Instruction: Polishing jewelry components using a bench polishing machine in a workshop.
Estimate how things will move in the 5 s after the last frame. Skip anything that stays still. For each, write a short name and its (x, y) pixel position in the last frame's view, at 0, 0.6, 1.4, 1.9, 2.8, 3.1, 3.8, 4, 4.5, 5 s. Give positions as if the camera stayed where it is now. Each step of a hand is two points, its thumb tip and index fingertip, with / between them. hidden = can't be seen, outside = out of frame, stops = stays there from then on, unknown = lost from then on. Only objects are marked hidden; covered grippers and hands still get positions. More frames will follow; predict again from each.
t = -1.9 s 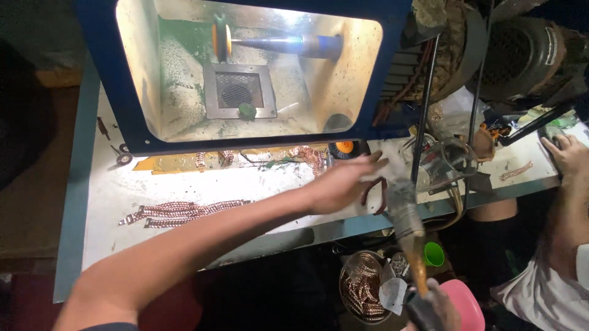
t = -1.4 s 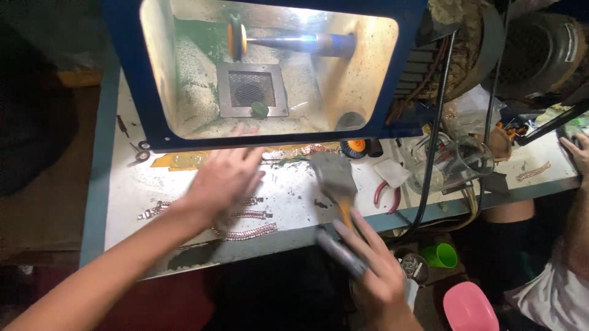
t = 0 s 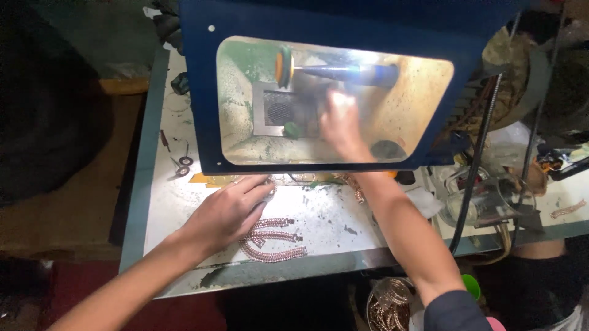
wooden-handled paintbrush: hidden hidden (253, 74) (255, 62) (273, 70) (268, 74) (278, 93) (263, 115) (267, 145) (250, 122)
dark leather pad: hidden hidden hidden (265, 79) (306, 91) (297, 97) (305, 114) (301, 137) (305, 177) (302, 151)
left hand: (260, 206)/(270, 191) (236, 220)/(251, 192) (207, 226)/(200, 191) (208, 221)/(201, 192) stops
right hand: (333, 112)/(327, 103) (329, 100)/(321, 89) (286, 95)/(277, 90) (275, 83)/(281, 66) (322, 97)/(307, 85) (308, 106)/(291, 99) (327, 118)/(295, 97) (308, 136)/(294, 149) (302, 159)/(290, 148) (261, 158)/(272, 160)

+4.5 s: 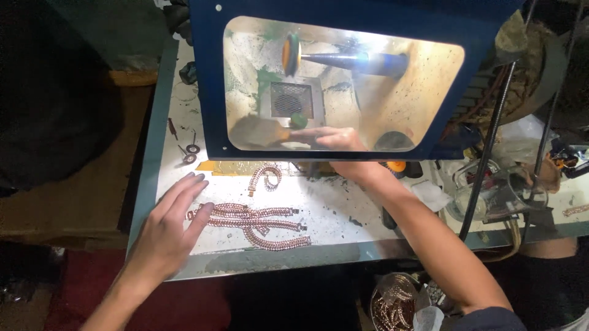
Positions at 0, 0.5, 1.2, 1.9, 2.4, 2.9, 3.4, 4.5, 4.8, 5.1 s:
wooden-handled paintbrush: (274, 134) (258, 110) (284, 71) (293, 97) (292, 123) (305, 111) (353, 137) (357, 132) (311, 115) (284, 74)
green polishing compound lump: (298, 121) (298, 121) (298, 121) (298, 121) (303, 118) (308, 115) (314, 112) (282, 126) (273, 130) (250, 148)
square metal mesh grate: (291, 101) (291, 101) (291, 101) (291, 101) (291, 101) (291, 101) (291, 101) (334, 99) stops
dark leather pad: (311, 166) (309, 141) (307, 110) (329, 130) (336, 143) (353, 139) (361, 189) (361, 186) (328, 145) (299, 109)
left hand: (209, 208)/(206, 182) (210, 208)/(208, 183) (209, 207)/(206, 183) (209, 208)/(206, 182) (209, 207)/(207, 184) (211, 210)/(210, 185) (298, 123)/(306, 108) (299, 116)/(305, 97) (263, 155)/(272, 125) (242, 162)/(253, 147)
right hand: (308, 149)/(297, 138) (268, 146)/(279, 150) (317, 109)/(295, 96) (339, 118)/(316, 122) (304, 145)/(312, 146) (330, 150)/(334, 143) (377, 184)/(360, 172) (373, 179)/(356, 199) (327, 136)/(314, 113) (315, 101)/(302, 102)

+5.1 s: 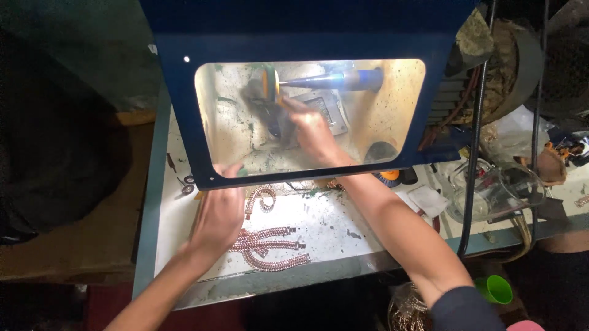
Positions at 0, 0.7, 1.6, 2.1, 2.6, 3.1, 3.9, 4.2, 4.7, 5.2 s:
wooden-handled paintbrush: (267, 97) (286, 141) (255, 140) (259, 83) (259, 87) (299, 84) (316, 122) (288, 129) (303, 131) (297, 120)
green polishing compound lump: (239, 172) (196, 198) (180, 207) stops
square metal mesh grate: (318, 116) (318, 116) (318, 116) (318, 116) (318, 116) (318, 116) (305, 123) (276, 123) (280, 126) (280, 126)
dark leather pad: (285, 129) (324, 154) (297, 158) (273, 119) (296, 108) (294, 111) hidden hidden hidden hidden
left hand: (233, 186)/(243, 170) (196, 208)/(194, 187) (181, 218)/(178, 196) (178, 219)/(174, 198) stops
right hand: (300, 119)/(287, 122) (311, 162)/(310, 159) (301, 158)/(284, 159) (291, 110)/(284, 112) (306, 98)/(297, 93) (315, 105)/(291, 85) (336, 148)/(330, 153) (324, 154)/(302, 148) (331, 151)/(316, 151) (326, 144)/(311, 146)

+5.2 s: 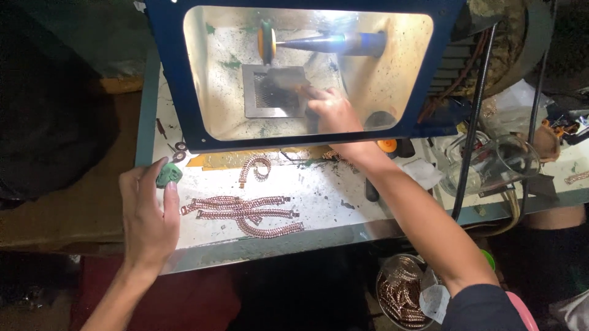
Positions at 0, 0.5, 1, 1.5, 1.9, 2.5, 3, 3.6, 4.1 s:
wooden-handled paintbrush: (294, 87) (297, 98) (295, 98) (294, 104) (294, 105) (295, 107) (295, 107) hidden hidden
green polishing compound lump: (168, 174) (180, 179) (193, 180) (233, 162) (236, 154) (227, 157) (275, 160) (279, 160) (267, 73)
dark leather pad: hidden hidden (306, 120) (294, 133) (284, 144) (271, 159) (331, 100) (296, 81) (306, 84)
left hand: (169, 186)/(164, 161) (180, 189)/(177, 160) (190, 188)/(191, 160) (227, 171)/(229, 147) (229, 163)/(229, 154) (220, 169)/(218, 154) (266, 178)/(265, 160) (276, 172)/(278, 151) (280, 81)/(262, 70)
right hand: (323, 114)/(308, 116) (324, 123)/(313, 112) (322, 125)/(306, 117) (301, 140)/(309, 128) (301, 147)/(313, 142) (269, 176)/(273, 166) (307, 108)/(315, 96) (276, 98)/(282, 81) (282, 90)/(292, 75)

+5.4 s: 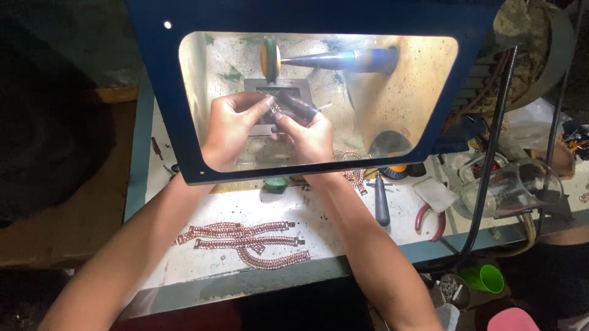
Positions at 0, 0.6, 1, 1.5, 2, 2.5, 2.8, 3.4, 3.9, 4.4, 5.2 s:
dark leather pad: (298, 105) (290, 96) (290, 93) (290, 89) (290, 89) (289, 90) stops
rose-gold chain bracelet: (278, 114) (277, 97) (276, 94) (275, 91) stops
left hand: (277, 99)/(273, 95) (265, 80)/(269, 80) (272, 85)/(264, 69) (266, 89)/(267, 76) (266, 89)/(268, 75) (266, 88)/(269, 75) (265, 88)/(267, 76) (262, 86)/(264, 73) stops
right hand: (273, 115)/(279, 103) (271, 96)/(270, 101) (272, 92)/(268, 97) (271, 92)/(263, 99) (270, 96)/(263, 95) (270, 94)/(263, 96) (270, 94)/(262, 97) (270, 95)/(261, 92) (266, 97)/(258, 91) (269, 91)/(258, 101) (269, 92)/(259, 97)

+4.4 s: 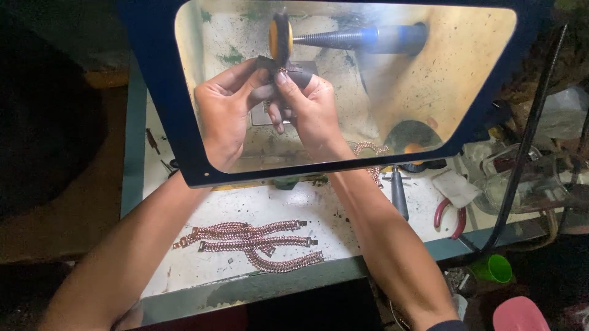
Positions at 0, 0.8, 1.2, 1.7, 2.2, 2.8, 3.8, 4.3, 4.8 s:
rose-gold chain bracelet: (282, 73) (281, 73) (280, 72) (279, 70) (279, 73) (278, 73) (275, 80) (278, 83) (269, 99)
left hand: (268, 72)/(272, 56) (266, 70)/(269, 56) (264, 71)/(263, 55) (264, 68)/(262, 52) (266, 73)/(263, 56) (264, 71)/(264, 61) (254, 81)/(251, 63) (271, 95)/(268, 86) (261, 93)/(276, 81)
right hand: (278, 77)/(264, 88) (278, 78)/(265, 83) (277, 74)/(264, 89) (274, 71)/(267, 82) (274, 78)/(268, 86) (274, 76)/(265, 85) (269, 94)/(260, 85) (265, 108)/(265, 76) (287, 93)/(282, 78)

